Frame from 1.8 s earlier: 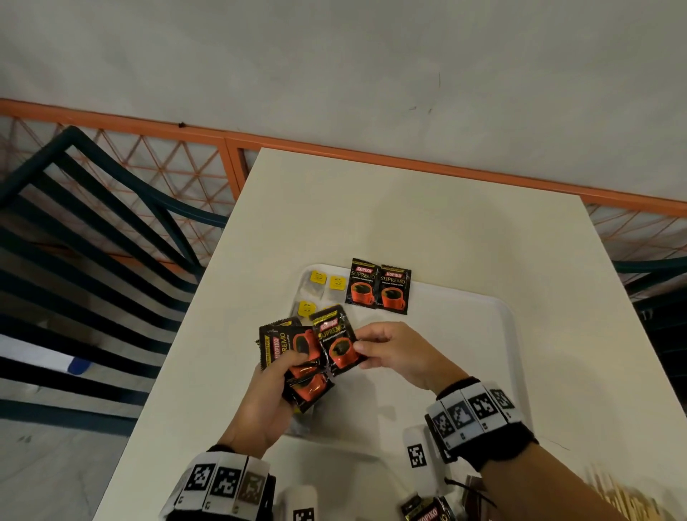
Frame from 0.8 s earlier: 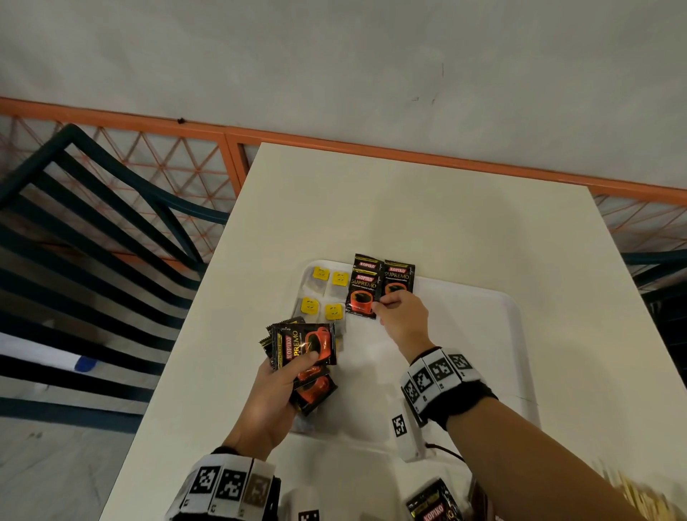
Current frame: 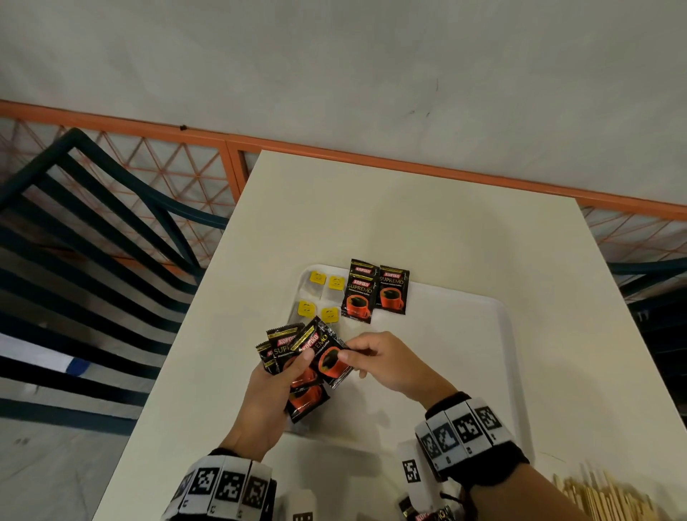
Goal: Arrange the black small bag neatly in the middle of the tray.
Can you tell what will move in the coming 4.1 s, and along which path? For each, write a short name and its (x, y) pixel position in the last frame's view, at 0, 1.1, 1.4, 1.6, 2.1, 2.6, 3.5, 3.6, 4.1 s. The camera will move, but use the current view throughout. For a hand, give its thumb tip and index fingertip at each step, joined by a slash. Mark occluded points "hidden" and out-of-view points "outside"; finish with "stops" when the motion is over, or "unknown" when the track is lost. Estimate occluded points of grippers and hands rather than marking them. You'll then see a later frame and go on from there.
black coffee sachet: (323, 350) (389, 303) (392, 298) stops
black coffee sachet: hidden (306, 351) (324, 350) (328, 344) (343, 328) (356, 311) (358, 305) stops
black coffee sachet: hidden hidden hidden hidden (309, 374) (314, 365) (326, 358) (327, 355) (383, 324)
bunch of black coffee sachets: (294, 372) (301, 367) (308, 372) (308, 375) (300, 368) (300, 365) (303, 358) (303, 357) (307, 363)
left hand: (311, 352)/(311, 336) (304, 359)/(312, 342) (320, 358)/(323, 343) (325, 356)/(327, 341) (304, 368)/(313, 353) (304, 365)/(309, 351) (318, 359)/(317, 342) (320, 356)/(318, 339) (313, 363)/(317, 348)
right hand: (340, 353)/(335, 356) (400, 314)/(409, 313) (389, 310)/(391, 309) (341, 343)/(334, 347) (355, 341)/(351, 337) (366, 318)/(369, 317) (365, 314)/(363, 319) (346, 329)/(341, 335) (397, 331)/(395, 327)

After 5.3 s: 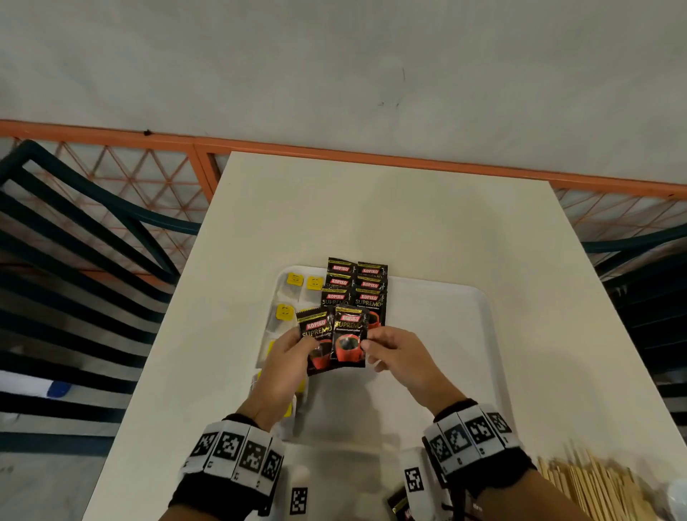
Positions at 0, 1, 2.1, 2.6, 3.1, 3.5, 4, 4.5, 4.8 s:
black coffee sachet: (318, 339) (334, 328) (335, 316) stops
black coffee sachet: (349, 336) (368, 325) stops
bunch of black coffee sachets: (414, 505) (414, 505) outside outside outside (285, 511) outside (305, 496) (290, 478)
left hand: (317, 340)/(332, 330) (327, 318)/(318, 309) outside/(380, 507) outside/(350, 502) outside outside/(302, 517) outside (293, 505)/(299, 472) (282, 491)/(292, 458)
right hand: (363, 342)/(361, 338) (383, 328)/(387, 325) outside/(403, 475) outside/(435, 516) outside outside outside outside (373, 492)/(378, 453)

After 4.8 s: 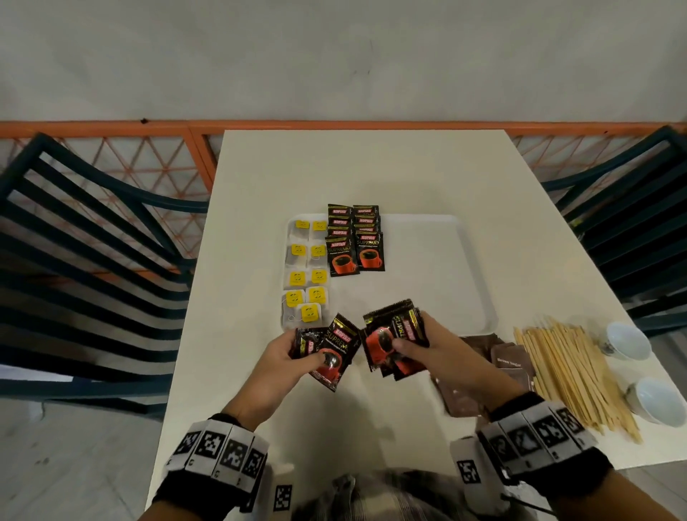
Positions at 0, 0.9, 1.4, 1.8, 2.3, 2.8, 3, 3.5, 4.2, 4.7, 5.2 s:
bunch of black coffee sachets: (327, 350) (365, 351) (337, 351) (298, 335) (287, 320) (294, 307) (296, 308) (294, 302) (295, 306) (302, 305) (309, 311)
black coffee sachet: hidden (466, 330) (474, 295) (412, 276) (363, 251) (345, 246) (344, 246) (350, 220) stops
black coffee sachet: hidden hidden (398, 353) (337, 326) (312, 290) (316, 269) (318, 269) (325, 273) (376, 253) (373, 256) (375, 230)
black coffee sachet: hidden hidden hidden hidden hidden hidden hidden hidden (308, 259) (316, 258) (322, 263)
left hand: (324, 354)/(327, 333) (375, 332)/(390, 322) (341, 335)/(348, 318) (301, 319)/(313, 302) (287, 304)/(305, 289) (293, 293)/(308, 281) (297, 293)/(308, 282) (306, 288)/(316, 279) (306, 294)/(312, 283) (311, 293)/(314, 284) (320, 297)/(324, 286)
right hand: (392, 340)/(391, 321) (397, 339)/(393, 312) (433, 294)/(425, 287) (387, 300)/(381, 290) (363, 281)/(352, 280) (352, 276)/(358, 270) (351, 276)/(360, 270) (321, 289)/(318, 293) (386, 267)/(385, 265) (380, 265)/(385, 263) (342, 273)/(340, 277)

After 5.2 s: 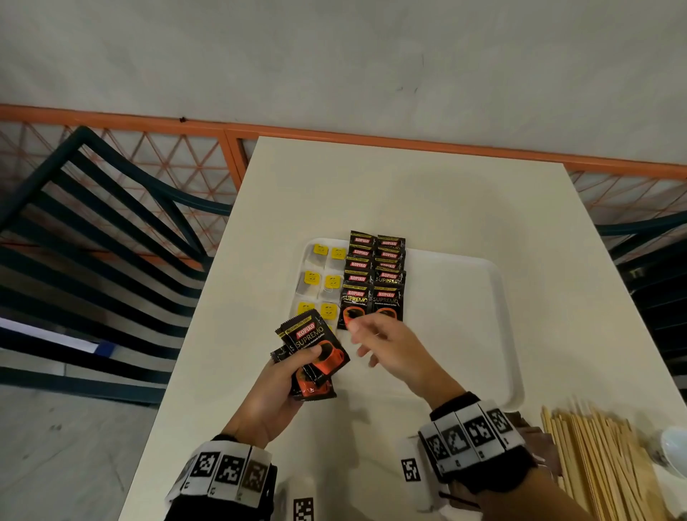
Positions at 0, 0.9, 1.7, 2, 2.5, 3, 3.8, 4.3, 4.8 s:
bunch of black coffee sachets: (308, 359) (296, 365) (305, 375) (311, 374) (311, 368) (314, 368) hidden hidden hidden
black coffee sachet: (315, 344) (354, 323) stops
black coffee sachet: hidden hidden (322, 354) (359, 342) (388, 327) (385, 324) (385, 320) stops
black coffee sachet: hidden hidden hidden hidden hidden hidden (326, 356) (325, 357) (350, 354)
black coffee sachet: hidden hidden hidden hidden hidden hidden (387, 335) (389, 351) (385, 360)
left hand: (321, 348)/(328, 333) (303, 359)/(311, 343) (323, 365)/(325, 346) (317, 362)/(327, 348) (315, 368)/(325, 349) (316, 366)/(324, 348) (318, 363)/(328, 350) (315, 347)/(310, 330) (348, 335)/(353, 308)
right hand: (350, 324)/(347, 324) (366, 334)/(367, 333) (340, 349)/(338, 345) (374, 346)/(370, 349) (404, 333)/(402, 330) (400, 325)/(405, 325) (399, 347)/(396, 347) (399, 361)/(398, 361) (398, 366)/(404, 363)

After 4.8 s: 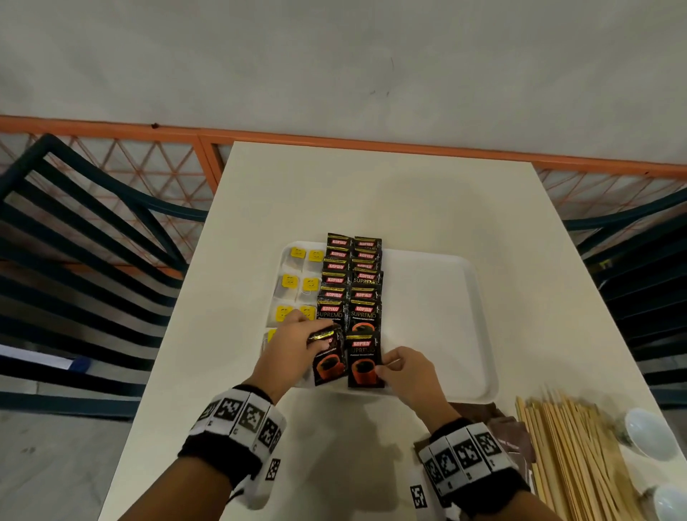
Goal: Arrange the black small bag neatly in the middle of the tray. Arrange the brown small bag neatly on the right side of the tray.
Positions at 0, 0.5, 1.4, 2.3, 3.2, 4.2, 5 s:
bunch of brown sugar packets: (507, 435) (507, 435) (507, 435) (471, 471) (383, 425) (369, 436) (401, 421)
left hand: (325, 336)/(331, 310) (326, 375)/(330, 347) (416, 430)/(418, 402) (443, 488)/(434, 458) (396, 417)/(399, 394) (371, 422)/(390, 404) (408, 410)/(420, 407)
right hand: (377, 365)/(383, 361) (378, 369)/(382, 367) (460, 422)/(461, 412) (493, 475)/(486, 438) (412, 407)/(389, 387) (483, 516)/(459, 472) (405, 407)/(402, 372)

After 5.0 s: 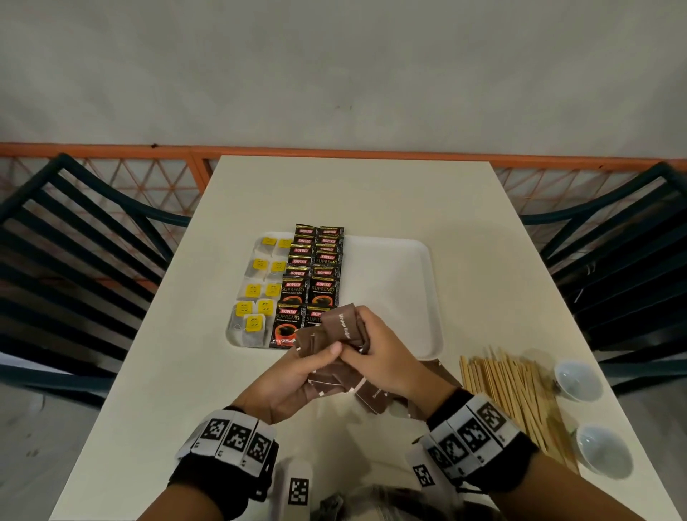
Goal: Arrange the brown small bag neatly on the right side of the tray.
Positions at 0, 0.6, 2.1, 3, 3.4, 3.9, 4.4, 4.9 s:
bunch of brown sugar packets: (331, 352) (275, 352) (289, 323) (262, 293) (265, 291) (274, 290) (291, 283) (302, 282)
brown sugar packet: hidden (327, 329) (337, 305) (357, 241) (358, 240) (356, 233) (353, 226) (351, 221)
brown sugar packet: hidden (280, 334) (294, 316) (261, 292) (264, 290) (272, 288) (292, 279) (308, 272)
left hand: (335, 341)/(352, 345) (287, 346)/(299, 333) (302, 326)/(310, 312) (268, 296)/(275, 285) (271, 294)/(277, 283) (279, 293)/(281, 281) (298, 287)/(303, 277) (314, 286)/(316, 273)
right hand: (334, 341)/(334, 314) (318, 338)/(310, 310) (349, 312)/(347, 301) (366, 244)/(369, 243) (368, 244)/(373, 242) (366, 237)/(372, 238) (359, 232)/(362, 232) (312, 270)/(309, 261)

